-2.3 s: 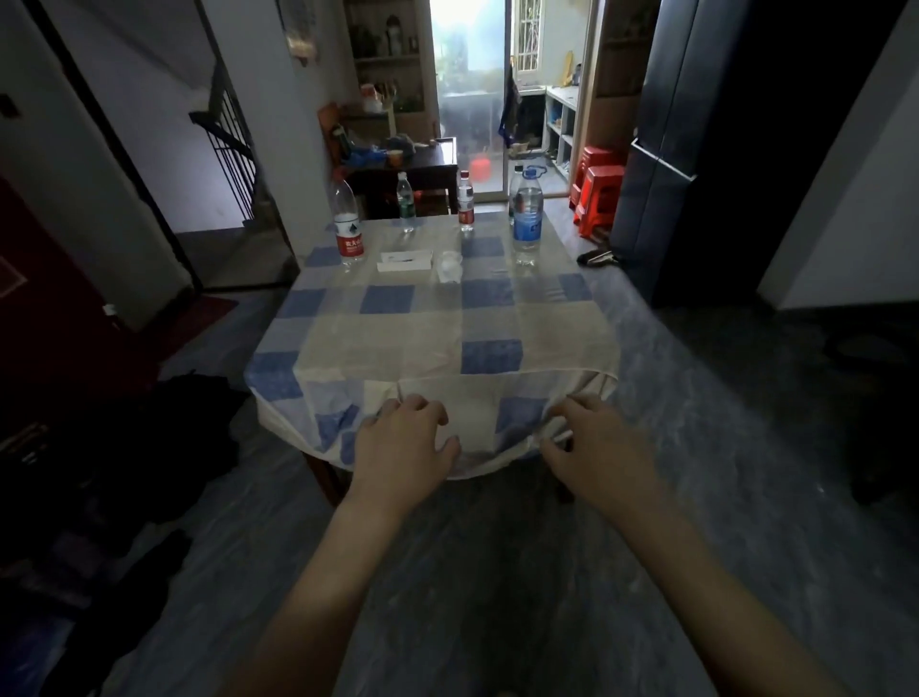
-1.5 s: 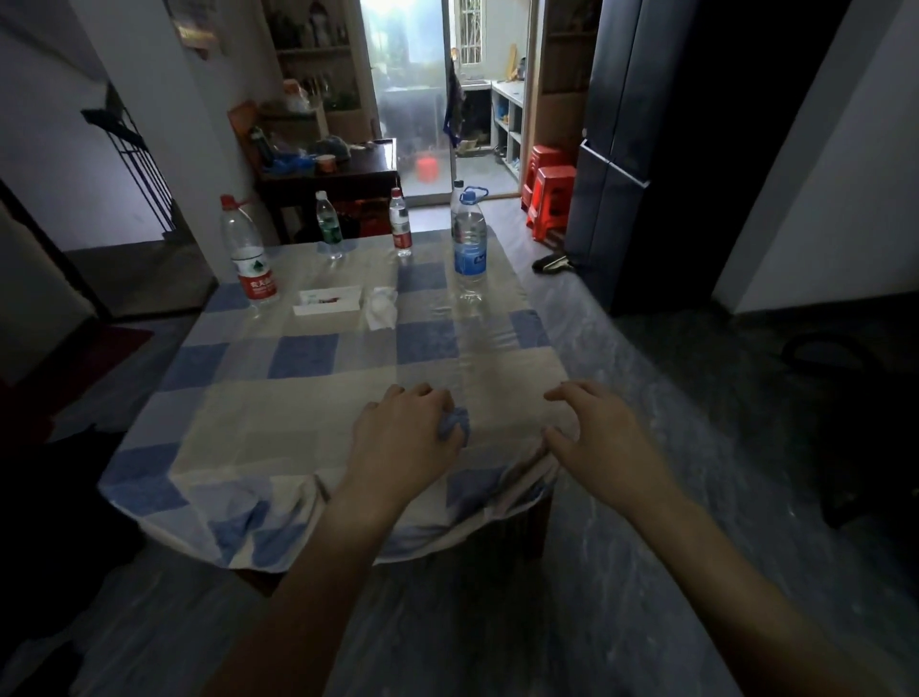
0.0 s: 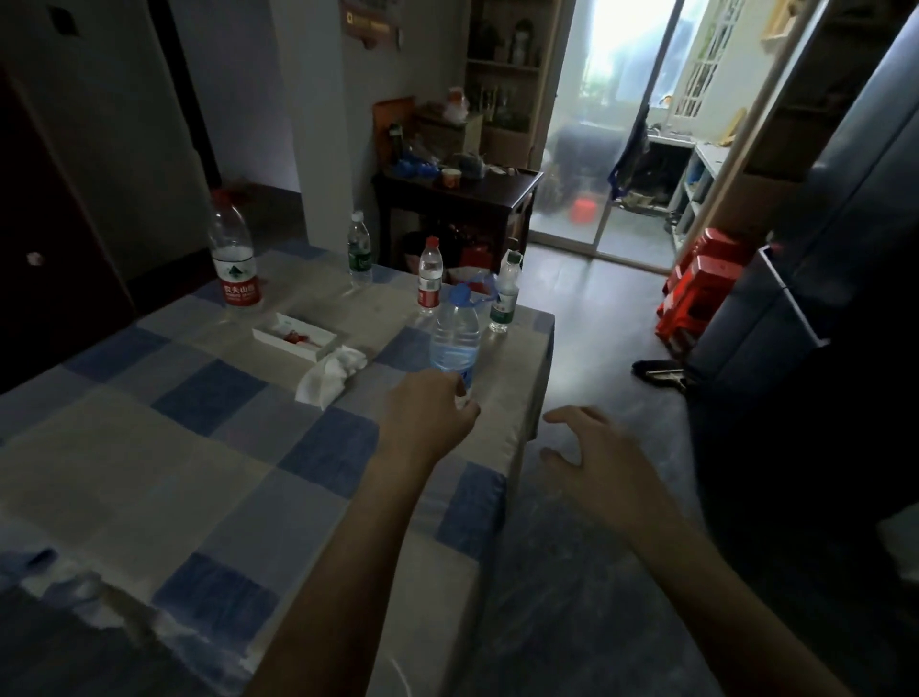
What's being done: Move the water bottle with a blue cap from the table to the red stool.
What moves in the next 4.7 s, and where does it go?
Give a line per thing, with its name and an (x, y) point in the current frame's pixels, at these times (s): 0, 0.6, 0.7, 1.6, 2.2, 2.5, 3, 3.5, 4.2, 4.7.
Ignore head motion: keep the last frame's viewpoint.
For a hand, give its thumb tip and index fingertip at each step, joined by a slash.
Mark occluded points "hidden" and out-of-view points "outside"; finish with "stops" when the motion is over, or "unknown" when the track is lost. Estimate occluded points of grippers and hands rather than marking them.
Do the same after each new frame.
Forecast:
large water bottle with blue cap and handle: (455, 345) (455, 345) (455, 345) (455, 345) (455, 354) (456, 354) (480, 312) (503, 313) (594, 292) (664, 260)
left hand: (475, 398)/(460, 388) (451, 343)/(438, 345) (451, 339)/(439, 342) (485, 341)/(437, 297) (480, 340)/(450, 311) (480, 340)/(451, 308) (510, 293)/(475, 264) (548, 287)/(512, 256) (643, 268)/(615, 238) (715, 237)/(687, 210)
right hand: (538, 448)/(541, 416) (512, 367)/(507, 345) (514, 359)/(507, 340) (516, 367)/(503, 354) (509, 376)/(496, 363) (510, 374)/(497, 362) (512, 353)/(514, 329) (525, 340)/(528, 324) (609, 317)/(616, 306) (677, 282)/(683, 273)

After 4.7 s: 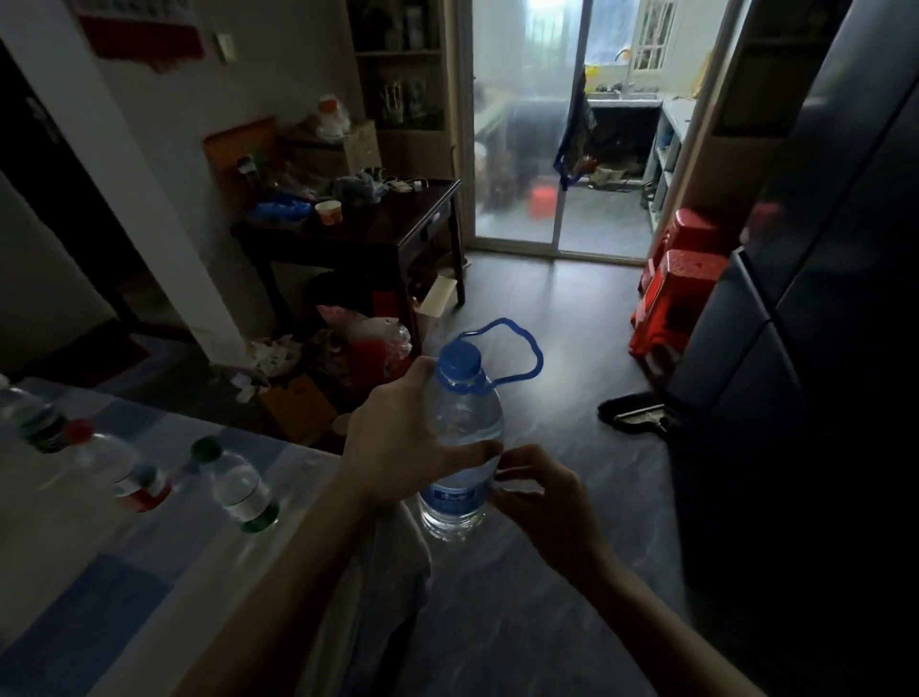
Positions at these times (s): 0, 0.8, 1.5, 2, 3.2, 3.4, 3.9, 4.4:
large water bottle with blue cap and handle: (459, 443) (538, 283) (564, 221) (576, 176) (597, 133) (612, 129) (644, 118) (658, 120)
left hand: (504, 446)/(460, 362) (572, 255)/(543, 222) (590, 195)/(569, 175) (600, 151)/(580, 135) (611, 118)/(603, 109) (625, 115)/(619, 107) (656, 106)/(653, 96) (666, 104)/(669, 101)
right hand: (486, 493)/(499, 470) (552, 318)/(562, 304) (575, 245)/(581, 236) (587, 198)/(591, 190) (599, 146)/(606, 143) (613, 140)/(620, 138) (644, 134)/(651, 129) (655, 137)/(662, 132)

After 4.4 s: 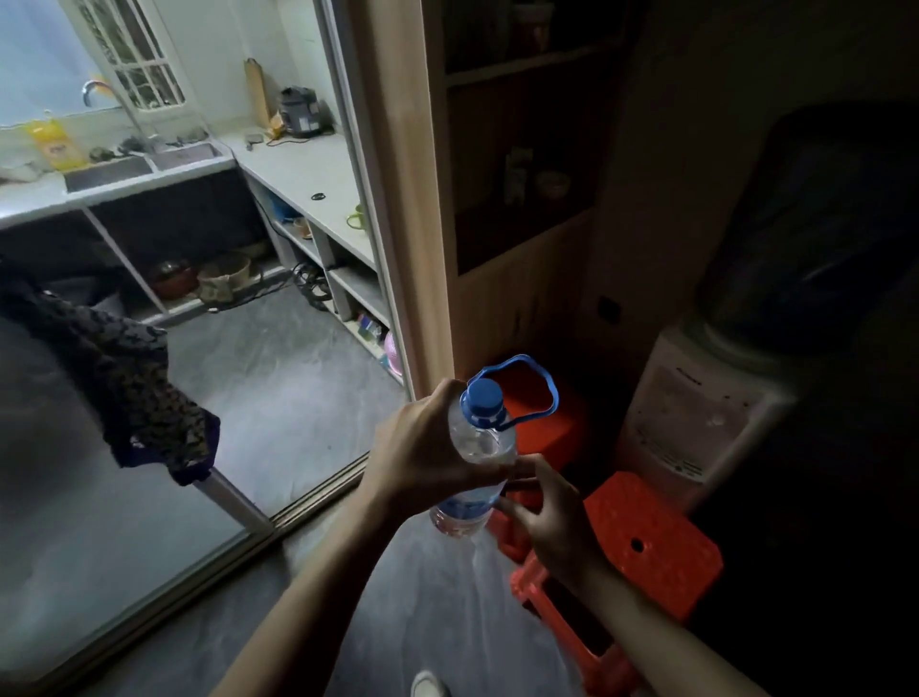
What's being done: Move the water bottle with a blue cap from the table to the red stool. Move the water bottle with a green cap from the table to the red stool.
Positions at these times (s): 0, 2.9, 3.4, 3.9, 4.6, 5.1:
large water bottle with blue cap and handle: (472, 460) (491, 344) (490, 351) (490, 351) hidden hidden
left hand: (527, 467)/(480, 399) (479, 351)/(501, 334) (468, 330)/(488, 315) (526, 380)/(547, 372) outside unknown

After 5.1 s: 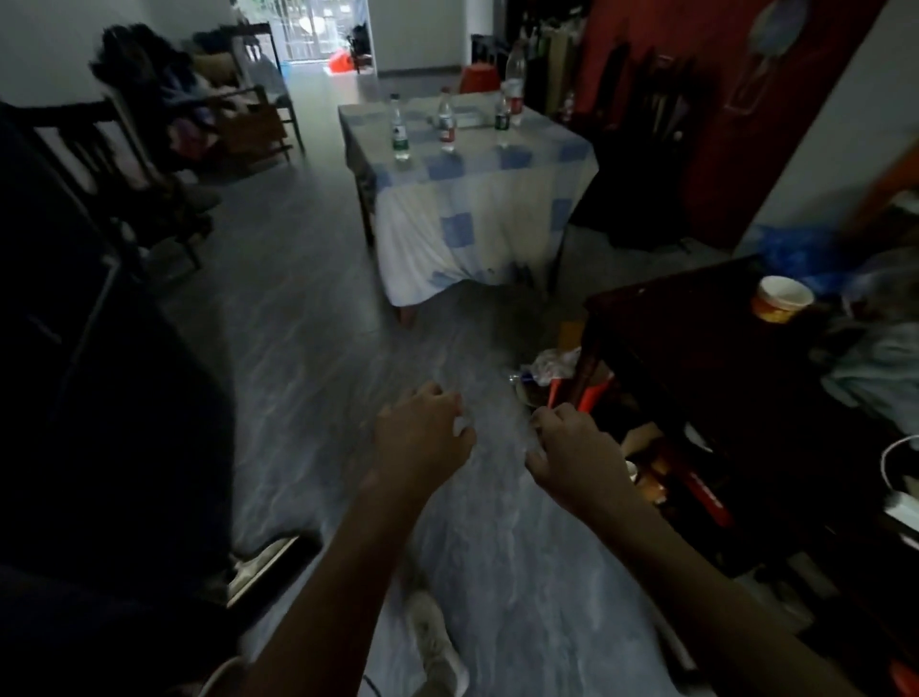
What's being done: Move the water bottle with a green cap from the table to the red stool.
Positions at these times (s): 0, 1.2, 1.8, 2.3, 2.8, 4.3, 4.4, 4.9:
left hand: (474, 418)/(462, 407) (411, 203)/(405, 201) (382, 158)/(378, 161) (323, 112)/(320, 114) (343, 105)/(341, 109) (387, 109)/(400, 104) stops
right hand: (523, 448)/(532, 419) (438, 204)/(448, 194) (399, 158)/(406, 153) (360, 119)/(368, 115) (373, 116)/(381, 115) (391, 130)/(403, 130) stops

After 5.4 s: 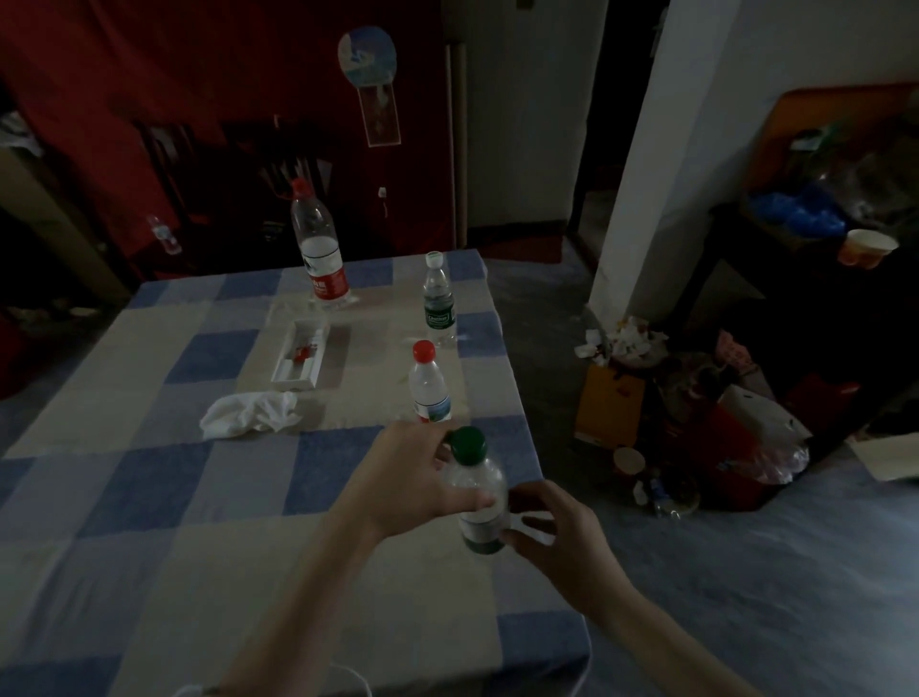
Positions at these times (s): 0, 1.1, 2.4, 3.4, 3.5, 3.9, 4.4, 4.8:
small water bottle with green cap: (477, 493) (639, 500) outside outside outside outside outside outside
left hand: (498, 499)/(478, 458) (711, 527)/(705, 463) outside outside outside outside unknown
right hand: (503, 535)/(503, 501) (646, 555)/(669, 528) outside outside outside outside outside outside

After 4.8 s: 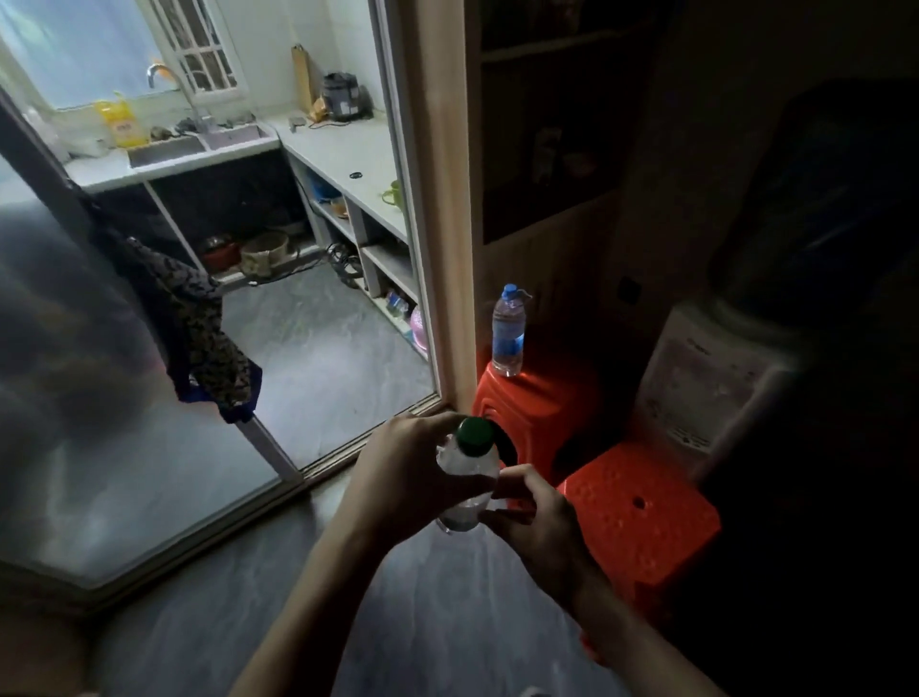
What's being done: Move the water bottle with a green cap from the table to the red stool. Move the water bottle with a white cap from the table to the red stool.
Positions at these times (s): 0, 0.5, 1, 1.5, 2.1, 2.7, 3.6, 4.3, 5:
small water bottle with green cap: (467, 476) (512, 342) (538, 294) (532, 296) (545, 355) (553, 362) hidden (510, 309) hidden
left hand: (502, 483)/(489, 432) (533, 328)/(527, 311) (549, 281)/(548, 268) (537, 288)/(538, 282) (549, 355)/(553, 344) (555, 362)/(563, 350) (570, 309)/(584, 298) (542, 412)/(570, 408) outside
right hand: (472, 505)/(487, 482) (514, 374)/(528, 367) (531, 331)/(548, 317) (526, 341)/(537, 329) (539, 386)/(552, 381) (550, 387)/(559, 385) (593, 345)/(598, 335) (562, 495)/(593, 500) outside

